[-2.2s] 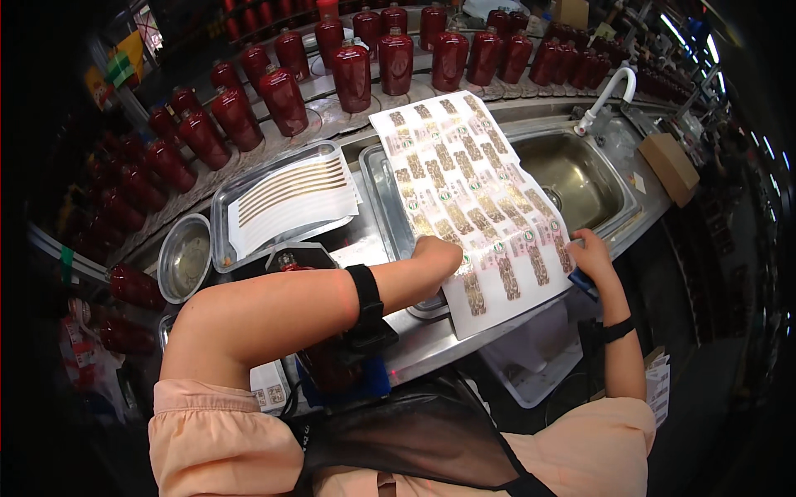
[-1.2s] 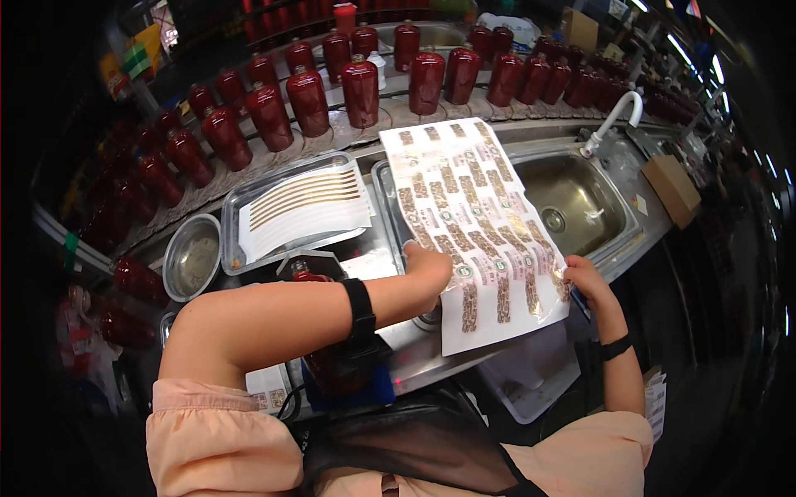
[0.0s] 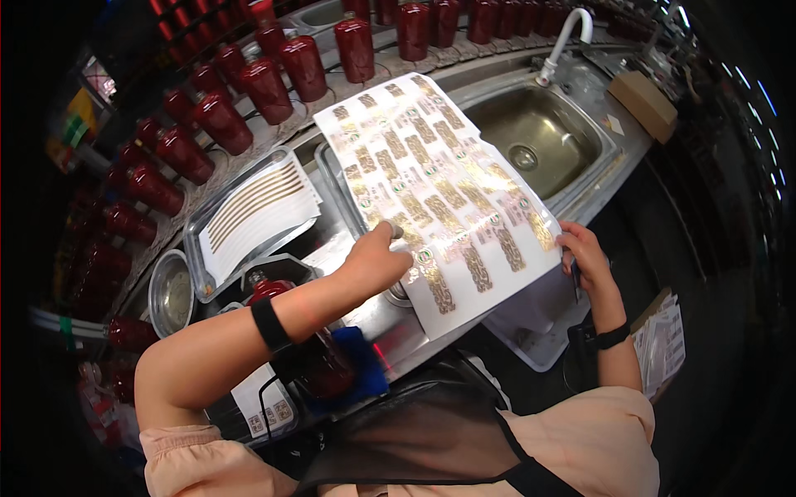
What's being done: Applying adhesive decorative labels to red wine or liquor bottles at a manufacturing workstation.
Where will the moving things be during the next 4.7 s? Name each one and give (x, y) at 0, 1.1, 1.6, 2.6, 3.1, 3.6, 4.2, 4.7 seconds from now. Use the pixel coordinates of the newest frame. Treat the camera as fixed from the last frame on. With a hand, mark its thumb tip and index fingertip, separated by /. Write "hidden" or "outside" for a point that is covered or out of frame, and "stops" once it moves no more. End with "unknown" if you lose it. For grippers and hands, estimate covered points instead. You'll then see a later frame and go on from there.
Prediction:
large gold decal sheet: (432, 199) (431, 185) (429, 173) (318, 126) (320, 121) (299, 115) (275, 111) (300, 105)
small blue squeegee: (576, 276) (563, 275) (567, 283) (554, 180) (494, 130) (539, 150) (535, 164) (438, 94)
left hand: (406, 257)/(394, 237) (539, 246)/(529, 224) (489, 204)/(483, 209) (246, 63)/(247, 72) (233, 61)/(236, 67) (206, 53)/(212, 56) (195, 38)/(198, 44) (222, 26)/(221, 37)
right hand: (558, 236)/(552, 229) (552, 223)/(545, 222) (560, 239)/(557, 240) (536, 165)/(539, 172) (463, 103)/(461, 103) (508, 135)/(512, 148) (546, 145)/(551, 142) (406, 72)/(397, 85)

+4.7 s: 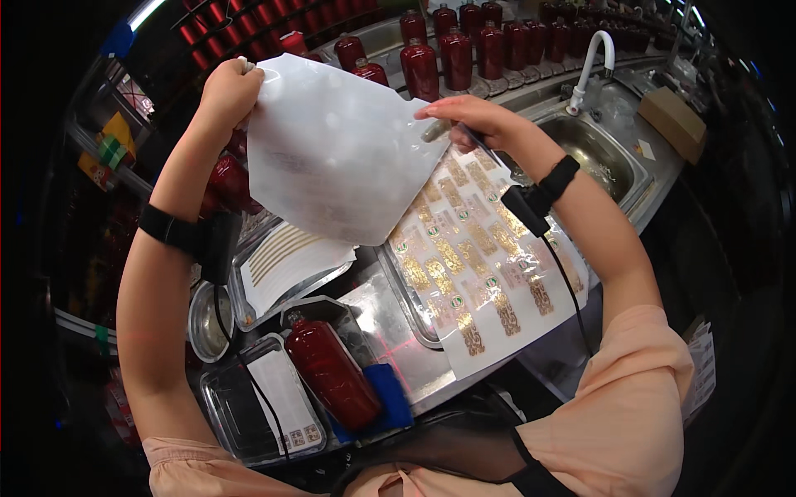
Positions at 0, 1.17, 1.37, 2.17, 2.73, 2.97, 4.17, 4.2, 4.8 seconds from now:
large gold decal sheet: (338, 149) (470, 234) (469, 232) (468, 234) (415, 188) (367, 170) (329, 152) (329, 151) (438, 203)
small blue squeegee: (473, 137) (606, 317) (601, 316) (600, 319) (593, 242) (586, 216) (590, 217) (590, 214) (582, 225)
left hand: (257, 71)/(258, 81) (562, 316)/(560, 294) (573, 315)/(565, 294) (563, 298)/(556, 288) (384, 116)/(385, 115) (301, 104)/(301, 104) (233, 90)/(232, 91) (234, 89)/(232, 91) (437, 128)/(431, 126)
right hand: (441, 115)/(432, 127) (591, 277)/(588, 280) (588, 277)/(584, 279) (589, 282)/(586, 279) (580, 205)/(581, 205) (570, 196)/(575, 198) (574, 192)/(575, 198) (569, 191)/(570, 199) (552, 182)/(547, 184)

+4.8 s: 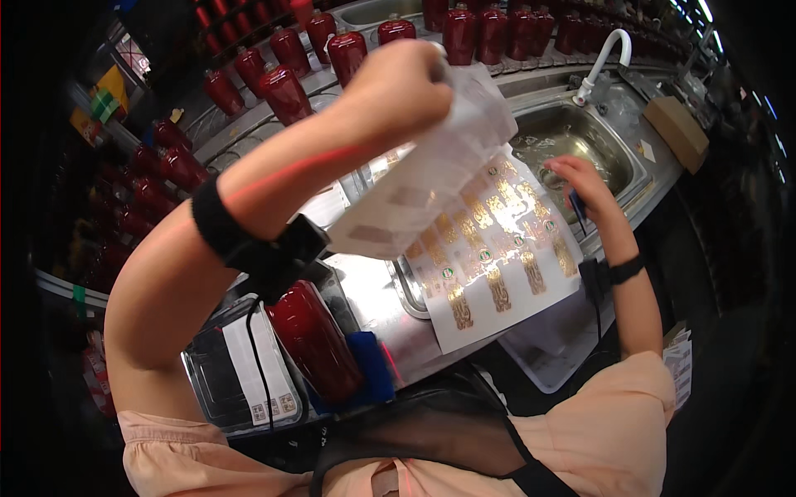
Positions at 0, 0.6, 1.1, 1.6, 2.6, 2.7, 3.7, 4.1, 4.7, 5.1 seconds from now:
large gold decal sheet: (435, 168) (457, 193) (463, 198) stops
small blue squeegee: (578, 209) (607, 267) (588, 231) (566, 176) (556, 150) (581, 152) (342, 162) (413, 142) (388, 200) (390, 267)
left hand: (442, 87)/(436, 86) (523, 245)/(524, 232) (387, 246)/(399, 209) (172, 344)/(177, 329) (240, 352)/(246, 341) (239, 354)/(245, 344) (248, 360)/(254, 350) (254, 353)/(262, 341) (209, 335)/(209, 323) (190, 310)/(190, 298)
right hand: (552, 162)/(546, 164) (591, 223)/(587, 226) (567, 191)/(568, 194) (533, 148)/(530, 159) (533, 127)/(535, 125) (547, 132)/(549, 133) (298, 152)/(308, 162) (370, 123)/(370, 129) (385, 186)/(378, 177) (355, 233)/(360, 246)

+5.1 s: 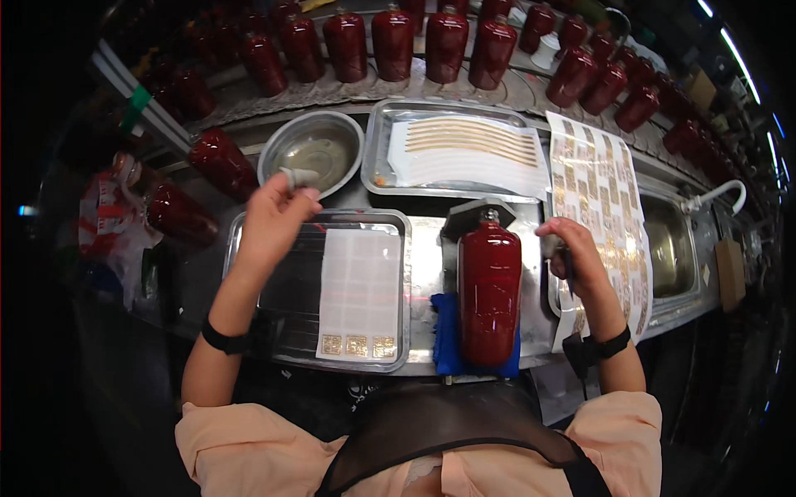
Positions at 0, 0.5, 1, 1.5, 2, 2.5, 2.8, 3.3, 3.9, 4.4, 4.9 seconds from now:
small blue squeegee: (566, 263) (561, 287) (556, 311) (595, 353) (585, 364) (580, 370) (573, 366) (519, 426) (511, 437) (504, 445) (508, 460)
left hand: (311, 195)/(313, 181) (478, 299)/(454, 255) (320, 313)/(311, 292) (311, 290)/(302, 270) (371, 331)/(365, 310) (338, 357)/(344, 343) (310, 339)/(315, 312) (393, 285)/(410, 260) (525, 316)/(539, 297) (494, 311)/(503, 298) (520, 297)/(550, 296)
right hand: (553, 219)/(543, 231) (515, 272)/(515, 239) (553, 283)/(549, 259) (599, 310)/(595, 304) (619, 334)/(614, 339) (594, 352)/(595, 352) (587, 353)/(590, 351) (536, 419)/(533, 422) (505, 455)/(501, 457) (520, 441)/(518, 443) (521, 461)/(517, 463)

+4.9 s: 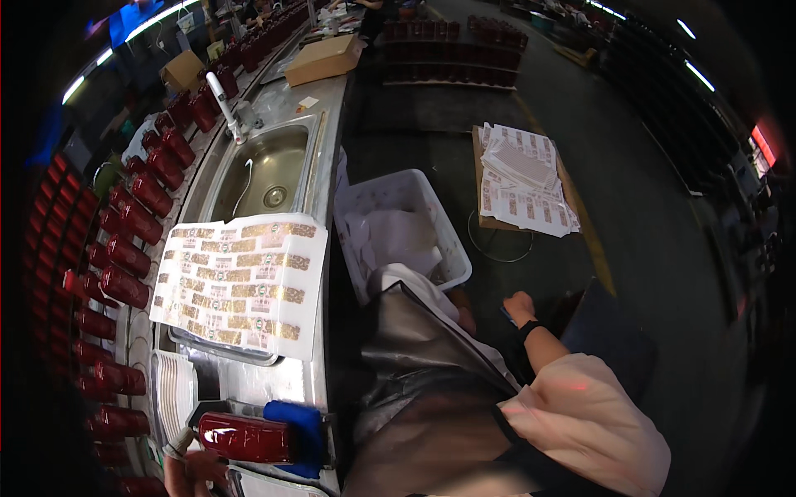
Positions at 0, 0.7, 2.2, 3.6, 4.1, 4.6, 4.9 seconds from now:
small decal sheet with square emblems: hidden hidden (544, 218) (577, 211) (493, 167) (275, 147) (261, 171)
small blue squeegee: (507, 314) (541, 321) hidden (599, 213) hidden hidden hidden
left hand: (202, 466)/(197, 448) (424, 219)/(424, 202) (518, 179)/(517, 152) (516, 198)/(509, 189) (470, 149)/(481, 144) (256, 142)/(256, 126) (245, 159)/(245, 147)
right hand: (508, 300)/(513, 301) (545, 300)/(546, 303) (525, 228)/(529, 223) (611, 195)/(611, 190) (525, 221)/(524, 207) (506, 259)/(507, 234) (505, 259)/(504, 237)

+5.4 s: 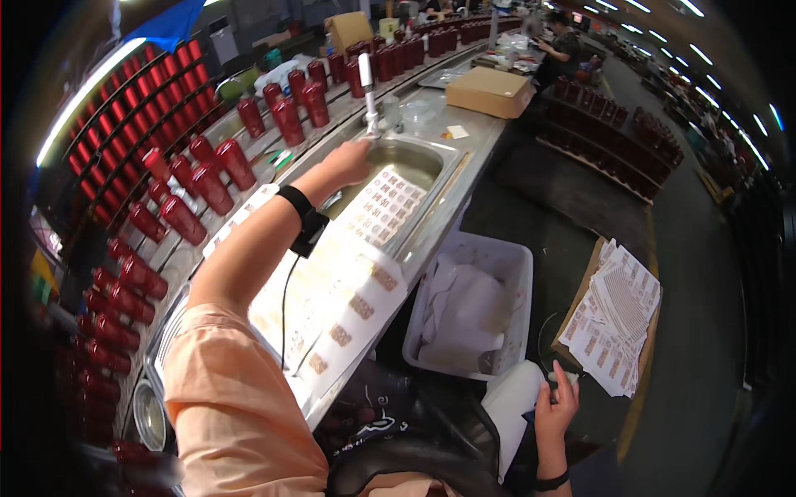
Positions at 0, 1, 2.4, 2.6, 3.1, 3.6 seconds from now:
small blue squeegee: hidden hidden (292, 363) (316, 330) (363, 275) (385, 287)
left hand: (366, 166)/(363, 153) (157, 481)/(141, 456) (222, 486)/(216, 470) (217, 485)/(210, 470) (219, 470)/(210, 454) (239, 450)/(212, 425)
right hand: (546, 386)/(557, 364) (373, 357)/(364, 339) (270, 325)/(262, 310) (289, 294)/(287, 279) (335, 255)/(336, 242) (357, 270)/(355, 256)

